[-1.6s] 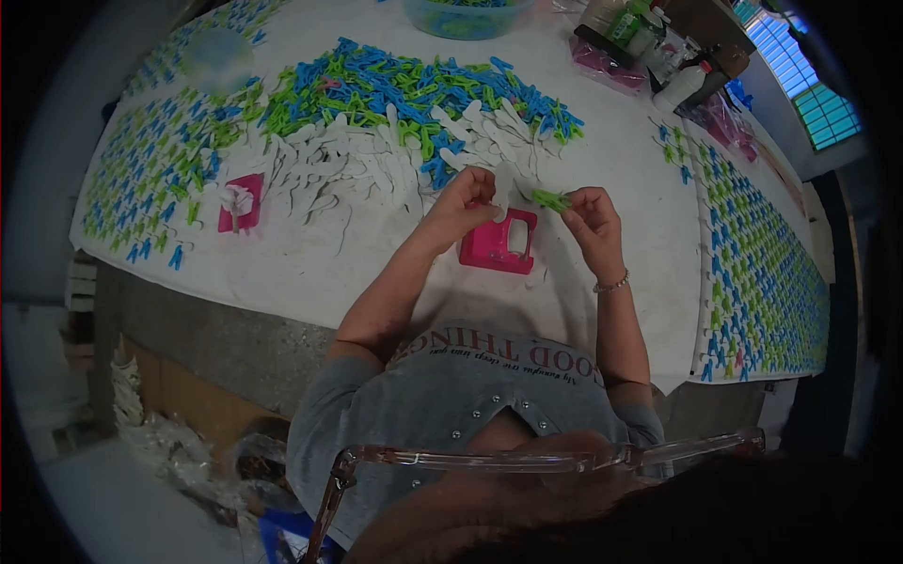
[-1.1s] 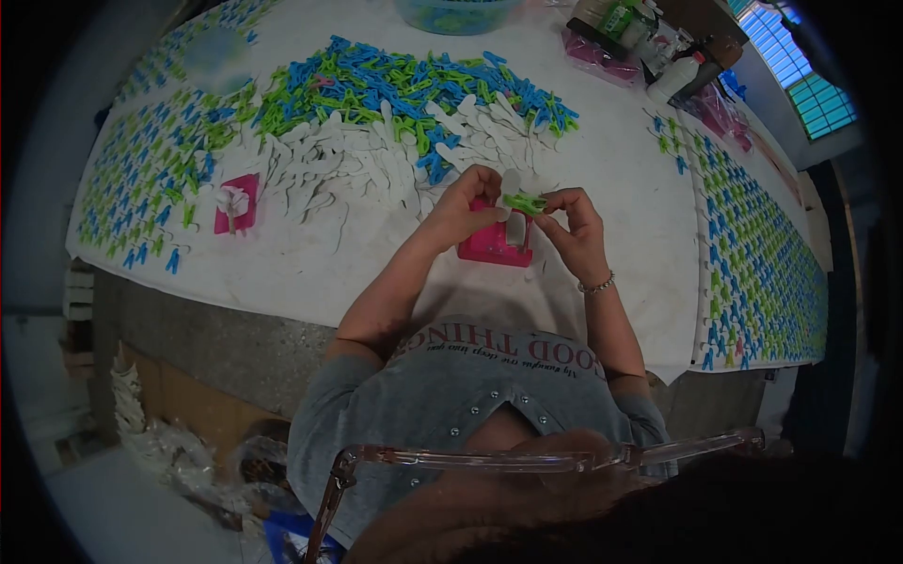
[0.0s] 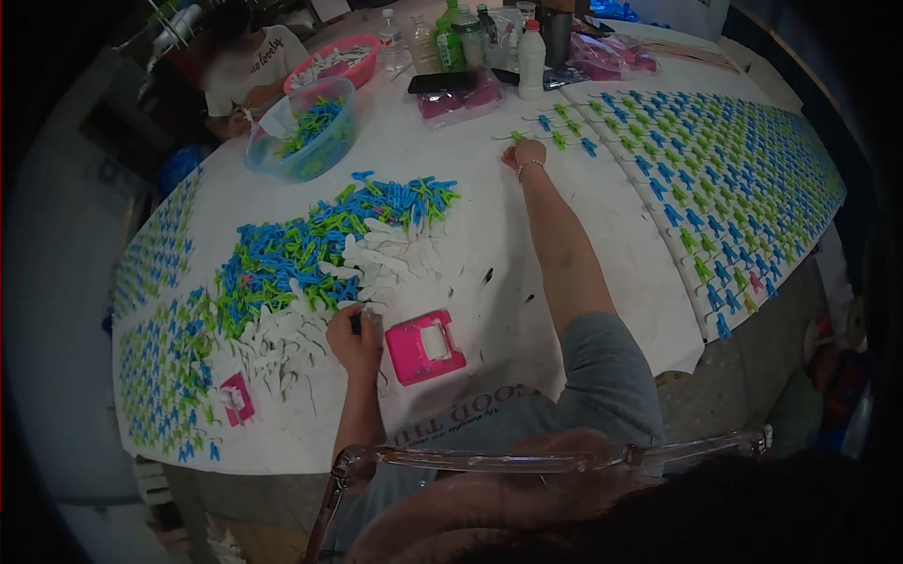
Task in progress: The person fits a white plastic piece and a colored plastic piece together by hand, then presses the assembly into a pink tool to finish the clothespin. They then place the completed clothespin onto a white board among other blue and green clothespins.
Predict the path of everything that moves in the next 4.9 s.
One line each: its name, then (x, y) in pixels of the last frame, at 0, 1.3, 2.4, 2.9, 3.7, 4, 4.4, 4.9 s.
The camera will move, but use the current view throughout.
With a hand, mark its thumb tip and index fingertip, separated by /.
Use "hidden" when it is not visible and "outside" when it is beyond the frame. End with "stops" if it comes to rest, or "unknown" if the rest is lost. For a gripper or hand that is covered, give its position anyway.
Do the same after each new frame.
green clothespin: (516, 137) (513, 129) (517, 118) stops
white plastic piece: (502, 137) (498, 131) (503, 118) (504, 119) (504, 119) (504, 119) (504, 119) hidden
right hand: (519, 140)/(510, 142) (520, 129)/(511, 134) (520, 116)/(508, 124) (493, 146)/(495, 147) (507, 212)/(511, 213) stops

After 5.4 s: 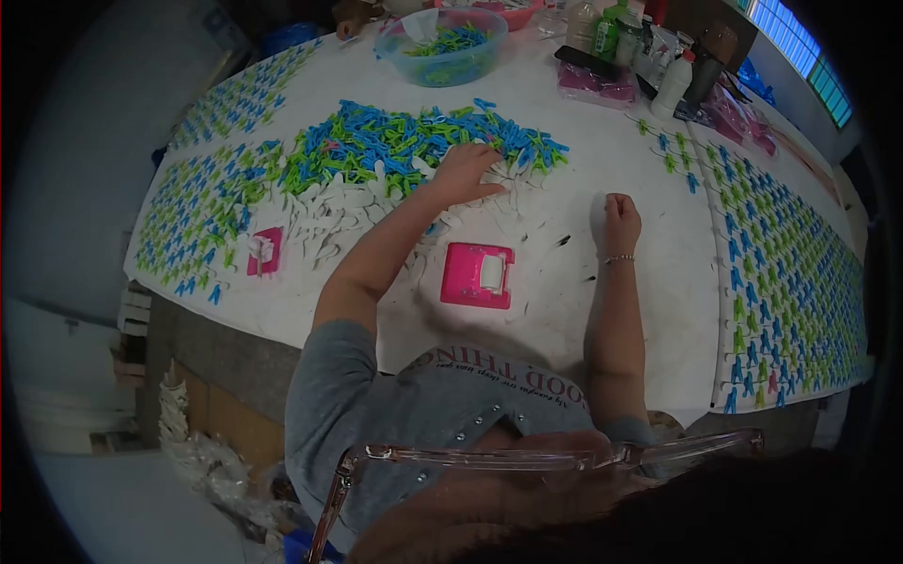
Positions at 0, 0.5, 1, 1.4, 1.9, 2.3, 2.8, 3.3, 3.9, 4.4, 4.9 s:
bunch of white plastic pieces: (487, 179) (485, 189) (485, 192) (498, 179) (368, 130) hidden hidden hidden hidden hidden hidden
bunch of white plastic pieces: hidden hidden hidden hidden (496, 193) (496, 193) (516, 185) (524, 183) (531, 175) stops
left hand: (500, 189)/(499, 160) (469, 221)/(488, 173) (451, 227)/(493, 181) (480, 204)/(498, 168) (377, 149)/(365, 119) (446, 183)/(437, 149) (483, 224)/(528, 188) (499, 203)/(540, 166) (510, 192)/(534, 152) (516, 190)/(529, 146) (513, 204)/(507, 181)

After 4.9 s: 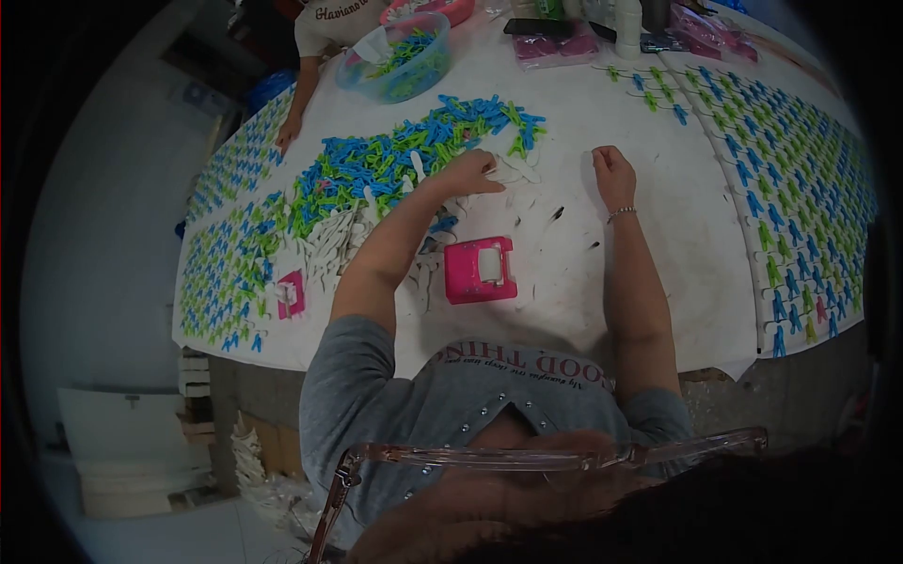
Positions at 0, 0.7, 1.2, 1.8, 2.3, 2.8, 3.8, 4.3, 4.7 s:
white plastic piece: hidden hidden hidden hidden hidden hidden (553, 195) (536, 203) (541, 202)
bunch of white plastic pieces: (505, 158) (498, 145) (532, 171) (523, 107) (355, 171) (338, 227) (338, 227) hidden hidden
left hand: (499, 191)/(489, 171) (491, 172)/(477, 149) (520, 180)/(532, 166) (538, 113)/(536, 111) (370, 177)/(367, 171) (412, 226)/(411, 215) (426, 270)/(418, 255) (415, 264)/(411, 233) (415, 257)/(398, 220)
right hand: (595, 151)/(596, 153) (597, 150)/(597, 152) (595, 150)/(596, 153) (596, 150)/(595, 151) (594, 152)/(594, 154) (580, 163)/(584, 162) (555, 192)/(565, 194) (563, 208)/(564, 206) (571, 205)/(570, 201)

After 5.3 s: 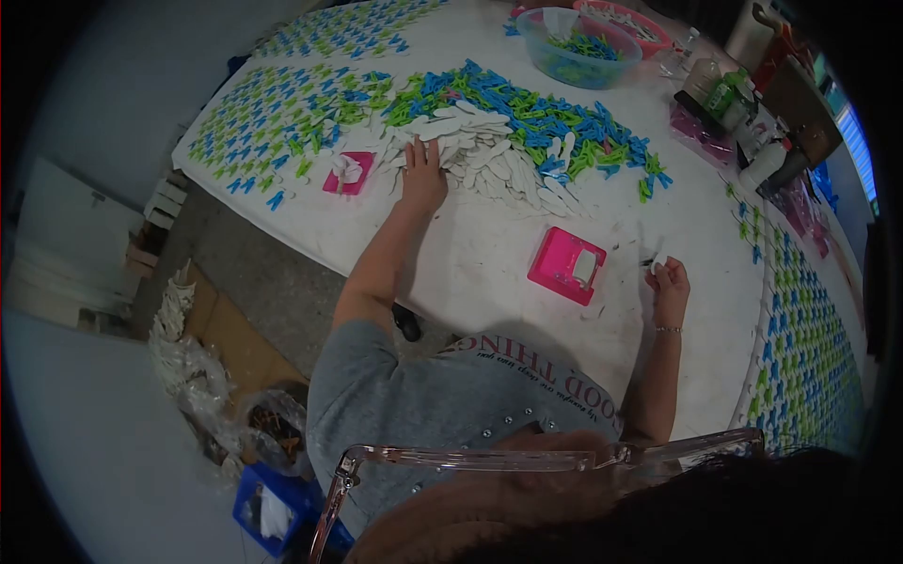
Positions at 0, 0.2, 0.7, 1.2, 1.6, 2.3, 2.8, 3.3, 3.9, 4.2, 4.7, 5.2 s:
white plastic piece: (648, 248) (648, 254) (622, 243) (595, 230) (584, 231) (601, 243) (610, 230) (588, 231) (592, 240) (597, 244) (620, 230) (569, 210)
left hand: (444, 171)/(432, 139) (449, 183)/(442, 143) (545, 290)/(565, 220) (578, 249)/(587, 203) (578, 224)/(584, 219) (576, 244)/(577, 238) (587, 251)/(590, 241) (574, 235)/(582, 221) (571, 244)/(579, 229) (573, 245)/(582, 231) (598, 244)/(604, 227) (573, 230)/(576, 203)
right hand: (662, 263)/(663, 257) (653, 262)/(655, 254) (625, 264)/(626, 256) (606, 258)/(608, 246) (592, 251)/(594, 238) (617, 259)/(615, 246) (601, 250)/(608, 228) (591, 251)/(595, 231) (602, 258)/(604, 243) (609, 263)/(609, 247) (640, 244)/(643, 223) (644, 189)/(648, 198)

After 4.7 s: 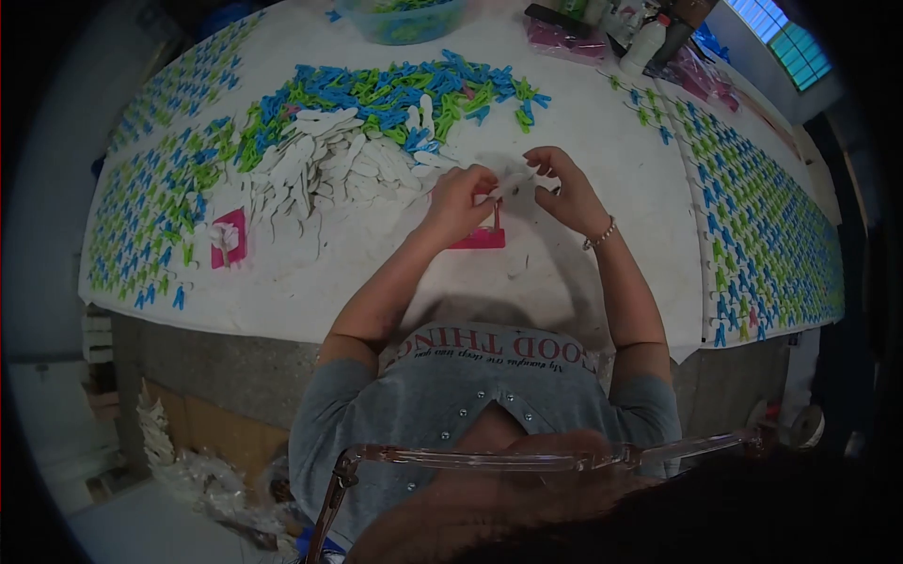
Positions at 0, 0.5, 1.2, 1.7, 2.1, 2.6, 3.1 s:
white plastic piece: (508, 183) (444, 188) (470, 196) (518, 140) (596, 99) (610, 90) (609, 90)
green clothespin: (525, 117) (518, 116) (496, 199) (540, 139) (611, 106) (622, 96) (624, 97)
left hand: (492, 201)/(491, 182) (460, 199)/(452, 170) (468, 212)/(462, 177) (436, 178)/(418, 150) (416, 166)/(392, 139) (417, 166)/(394, 139) (396, 164)/(395, 156)
right hand: (536, 185)/(532, 162) (522, 118)/(530, 125) (514, 213)/(526, 200) (553, 153)/(552, 154) (612, 111)/(604, 112) (621, 101)/(616, 100) (581, 120)/(576, 123)

